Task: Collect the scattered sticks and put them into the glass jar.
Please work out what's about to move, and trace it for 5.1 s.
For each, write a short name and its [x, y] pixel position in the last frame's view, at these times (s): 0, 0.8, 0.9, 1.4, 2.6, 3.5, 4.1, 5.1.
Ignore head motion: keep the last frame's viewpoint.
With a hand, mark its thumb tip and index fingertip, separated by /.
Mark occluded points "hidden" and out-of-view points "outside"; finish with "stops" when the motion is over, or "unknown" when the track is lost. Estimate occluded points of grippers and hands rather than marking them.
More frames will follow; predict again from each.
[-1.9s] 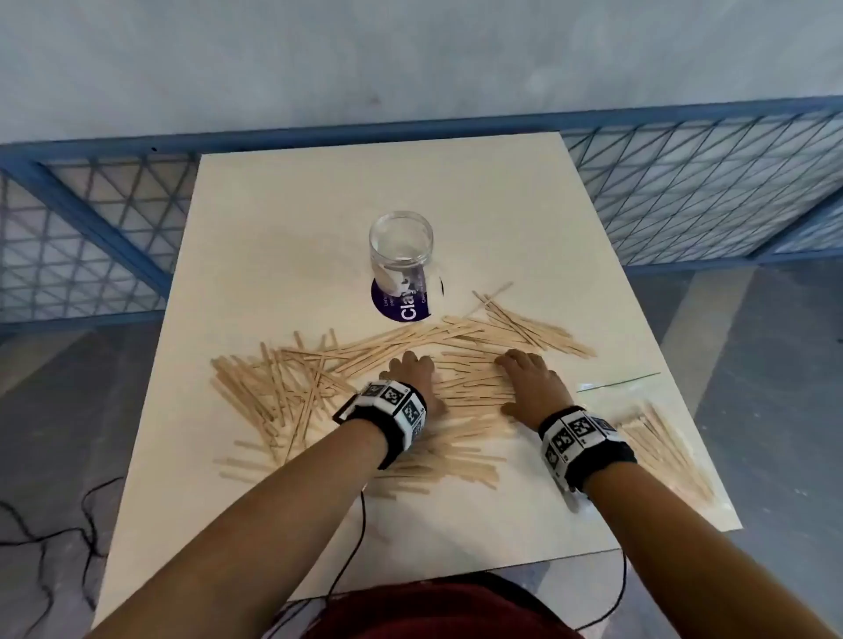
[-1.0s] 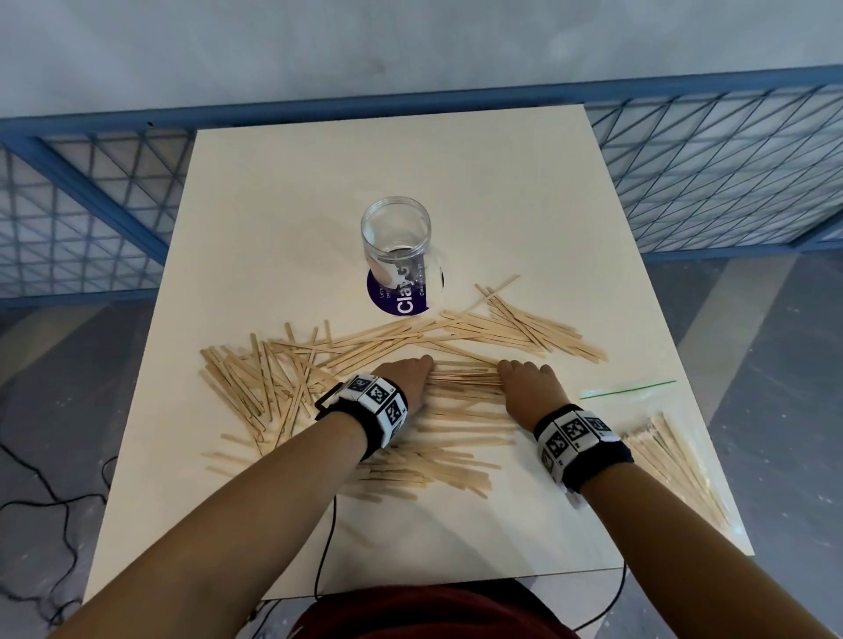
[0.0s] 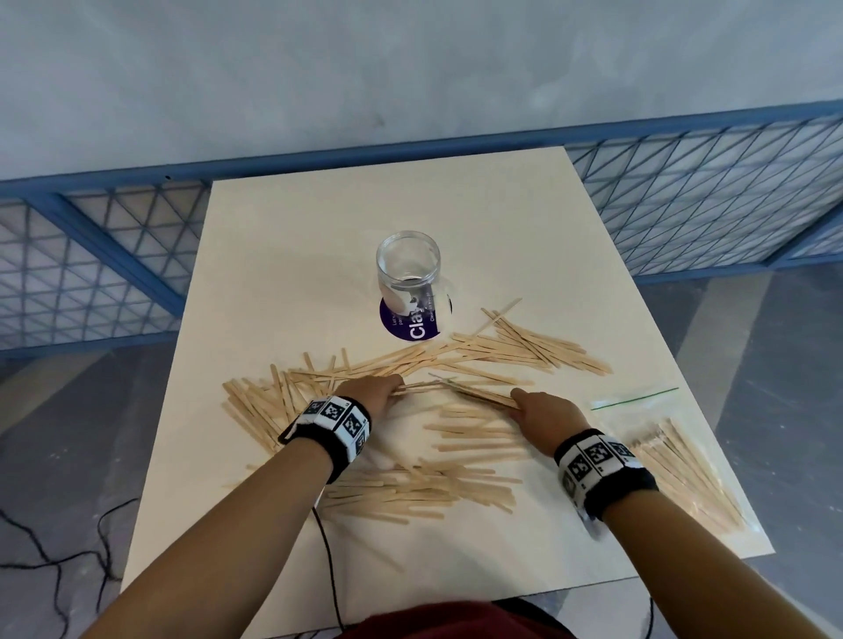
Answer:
bunch of wooden sticks: [487, 395] [445, 122] [419, 165] hidden hidden hidden hidden hidden
bunch of wooden sticks: [411, 387] [343, 148] [361, 171] [376, 187] hidden hidden hidden hidden
bunch of wooden sticks: [543, 347] hidden hidden hidden [508, 346] [504, 352] [506, 349] [472, 287]
bunch of wooden sticks: hidden hidden hidden hidden hidden [466, 349] [449, 328] [360, 281]
left hand: [401, 391]/[398, 391] [351, 160]/[375, 184] [371, 175]/[392, 197] [394, 178]/[397, 194] [480, 363]/[482, 333] [449, 358]/[459, 349] [448, 332]/[448, 336] [356, 265]/[375, 271]
right hand: [507, 404]/[515, 402] [425, 174]/[418, 179] [412, 203]/[401, 200] [398, 244]/[396, 250] [526, 367]/[526, 343] [529, 359]/[517, 354] [521, 358]/[520, 358] [484, 310]/[484, 316]

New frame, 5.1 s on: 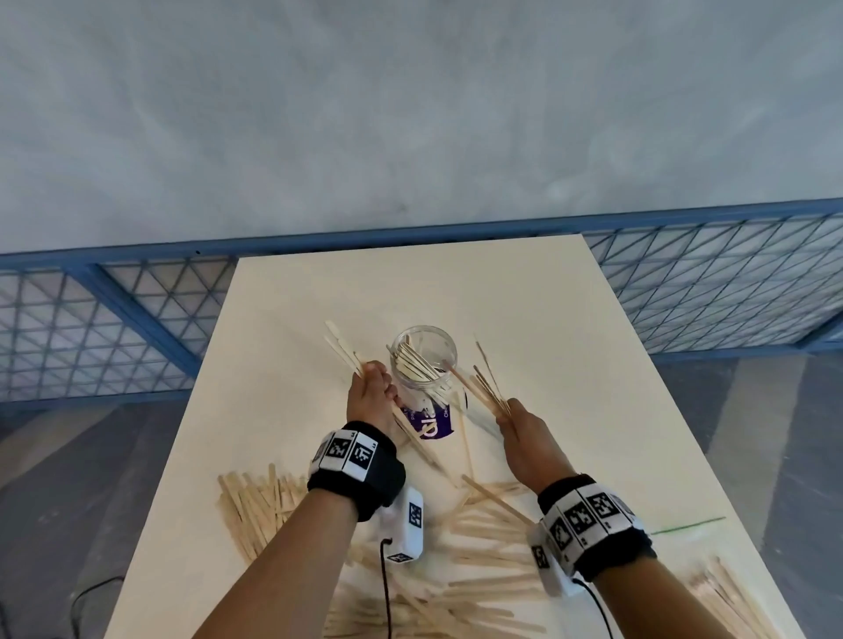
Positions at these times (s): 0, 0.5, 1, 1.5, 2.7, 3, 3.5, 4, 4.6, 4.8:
bunch of wooden sticks: [490, 393] [465, 254] [433, 309] [409, 350] [413, 340] [422, 353] [426, 353] hidden hidden hidden
bunch of wooden sticks: [371, 382] [352, 277] [401, 304] hidden hidden hidden hidden hidden hidden hidden
left hand: [369, 364]/[388, 373] [360, 275]/[382, 285] [410, 275]/[401, 281] [391, 320]/[400, 317] [410, 329]/[411, 313] [417, 328]/[426, 323] [408, 344]/[404, 332] [465, 551]/[447, 495] [438, 543]/[438, 514] [459, 547]/[460, 515]
right hand: [502, 417]/[503, 426] [447, 284]/[441, 288] [412, 348]/[409, 352] [396, 361]/[406, 338] [425, 351]/[415, 329] [445, 343]/[423, 324] [469, 372]/[458, 358] [503, 567]/[508, 497] [524, 538]/[517, 524] [524, 535]/[512, 523]

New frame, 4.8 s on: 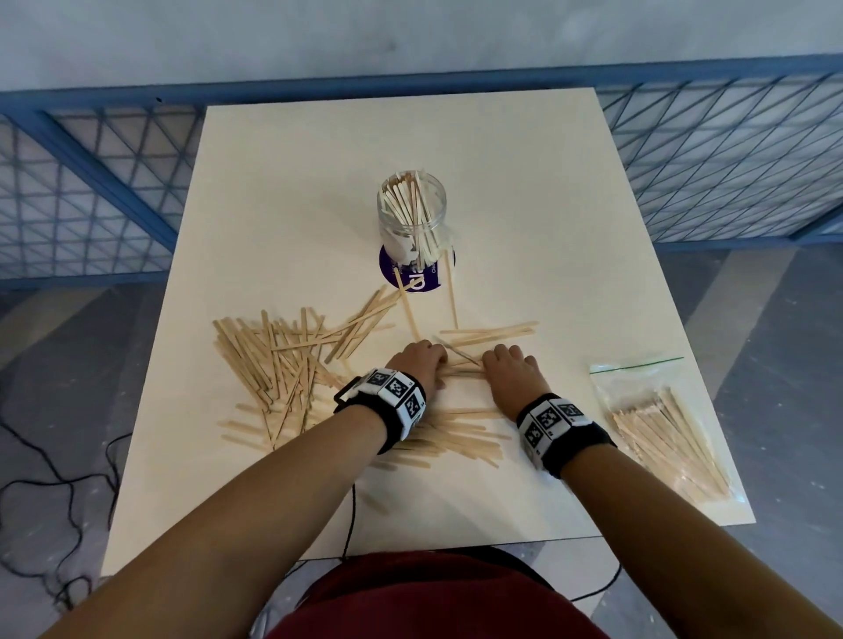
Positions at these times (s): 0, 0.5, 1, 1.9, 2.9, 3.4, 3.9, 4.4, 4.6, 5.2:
bunch of wooden sticks: [464, 365] [459, 360] [463, 343] [472, 132] [405, 184] hidden hidden hidden hidden hidden
bunch of wooden sticks: hidden hidden [430, 340] [356, 143] hidden hidden hidden hidden hidden hidden
bunch of wooden sticks: [441, 441] [441, 441] [441, 441] [441, 441] [441, 441] [441, 441] [407, 430] [400, 412] [403, 406] [422, 384]
left hand: [441, 379]/[443, 356] [424, 359]/[428, 351] [432, 347]/[430, 338] [350, 134]/[363, 127] [400, 156]/[401, 140] [363, 233]/[371, 224] [379, 426]/[373, 401] [360, 419]/[371, 400] [362, 405]/[368, 401] [385, 398]/[392, 384]
right hand: [500, 369]/[490, 362] [502, 368]/[491, 359] [490, 357]/[491, 354] [472, 174]/[467, 191] [409, 195]/[409, 179] [431, 296]/[429, 281] [430, 441]/[429, 398] [444, 418]/[435, 397] [455, 405]/[443, 397] [463, 390]/[455, 376]

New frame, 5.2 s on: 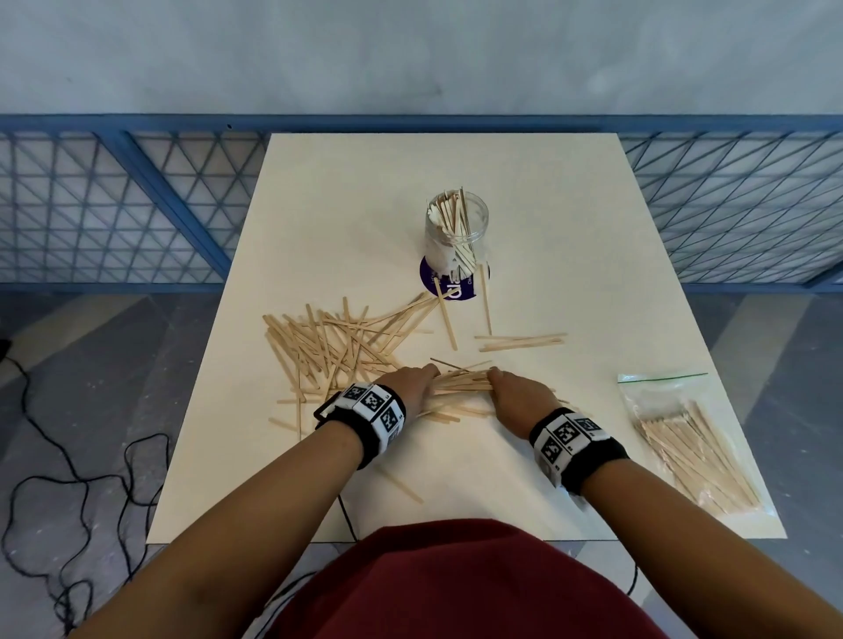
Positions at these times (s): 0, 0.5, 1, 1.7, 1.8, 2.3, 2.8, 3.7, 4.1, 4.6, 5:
bunch of wooden sticks: [458, 382] [468, 353] [475, 284] [395, 103] [404, 94] [436, 172] [450, 213] hidden hidden hidden hidden
bunch of wooden sticks: hidden [499, 333] [519, 284] [530, 97] [517, 96] [461, 200] hidden hidden hidden hidden hidden
pile of wooden sticks: [323, 349] [323, 349] [323, 349] [323, 349] [323, 349] [323, 349] [323, 349] [347, 344] [391, 351] [411, 349] [408, 352]
left hand: [425, 392]/[431, 381] [453, 359]/[444, 364] [489, 294]/[482, 305] [400, 96]/[421, 115] [411, 95]/[430, 117] [448, 161]/[452, 161] [443, 184]/[448, 172] [362, 343]/[338, 326] [393, 371]/[375, 346] [373, 450]/[375, 399] [342, 427]/[343, 414]
right hand: [498, 389]/[490, 377] [523, 351]/[516, 350] [528, 307]/[527, 317] [506, 125]/[505, 114] [496, 120]/[492, 114] [458, 189]/[456, 186] [458, 199]/[454, 198] [479, 390]/[508, 337] [473, 409]/[478, 354] [440, 441]/[457, 357] [455, 411]/[456, 363]

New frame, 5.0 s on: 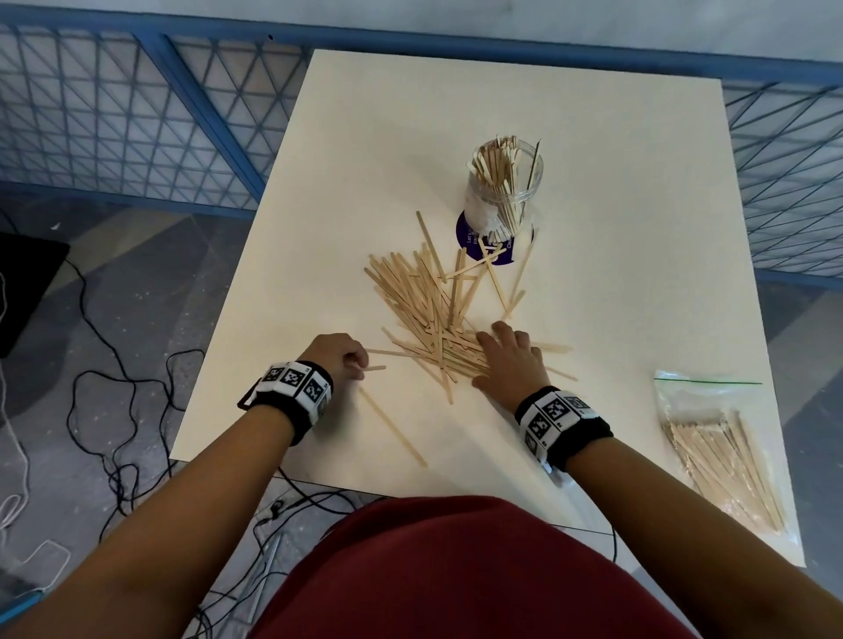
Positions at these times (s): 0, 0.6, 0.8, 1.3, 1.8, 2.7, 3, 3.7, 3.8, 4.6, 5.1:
pile of wooden sticks: [432, 314] [450, 315] [447, 317] [450, 312] [459, 314] [475, 320] [477, 323] [483, 317] [486, 316] stops
bunch of wooden sticks: hidden hidden hidden hidden [443, 282] [459, 272] [457, 271] [460, 272] [463, 272] [473, 258] [482, 246]
bunch of wooden sticks: hidden hidden hidden hidden hidden hidden hidden [500, 318] [502, 317] [502, 303] [507, 279]
left hand: [356, 380]/[359, 366] [420, 328]/[434, 293] [410, 332]/[426, 299] [415, 309]/[419, 302] [428, 292]/[428, 280] [458, 284]/[447, 292] [455, 292]/[453, 295] [457, 296]/[458, 287] [466, 294]/[457, 282] [497, 290]/[484, 295] [514, 271]/[497, 284]
right hand: [472, 381]/[480, 331] [482, 347]/[491, 319] [453, 365]/[474, 323] [487, 341]/[482, 327] [503, 341]/[495, 329] [502, 351]/[501, 335] [481, 360]/[502, 324] [517, 330]/[512, 320] [521, 331]/[518, 321] [507, 313]/[511, 318] [508, 296]/[503, 299]

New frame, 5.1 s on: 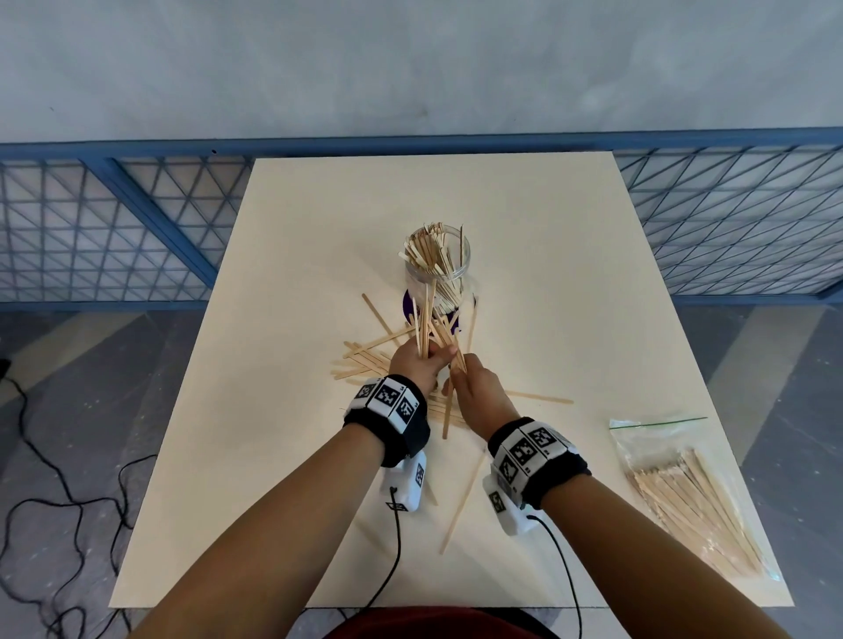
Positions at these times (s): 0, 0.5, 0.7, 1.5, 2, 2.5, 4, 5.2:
pile of wooden sticks: [382, 362] [382, 362] [382, 362] [382, 362] [382, 362] [382, 362] [412, 390] [415, 403]
bunch of wooden sticks: [423, 327] [389, 292] [397, 291] [381, 219] [391, 182] hidden hidden hidden
bunch of wooden sticks: [452, 353] [443, 354] [443, 355] [498, 227] [496, 159] [445, 216] hidden hidden
left hand: [456, 346]/[442, 361] [410, 300]/[409, 294] [419, 304]/[421, 312] [379, 209]/[390, 205] [404, 186]/[413, 184] [426, 181]/[422, 176] [376, 393]/[376, 366] [400, 441]/[401, 423]
right hand: [455, 371]/[452, 373] [450, 377]/[454, 385] [450, 383]/[451, 387] [493, 224]/[482, 233] [479, 164]/[471, 160] [436, 223]/[435, 225] [461, 474]/[451, 440] [491, 444]/[488, 431]

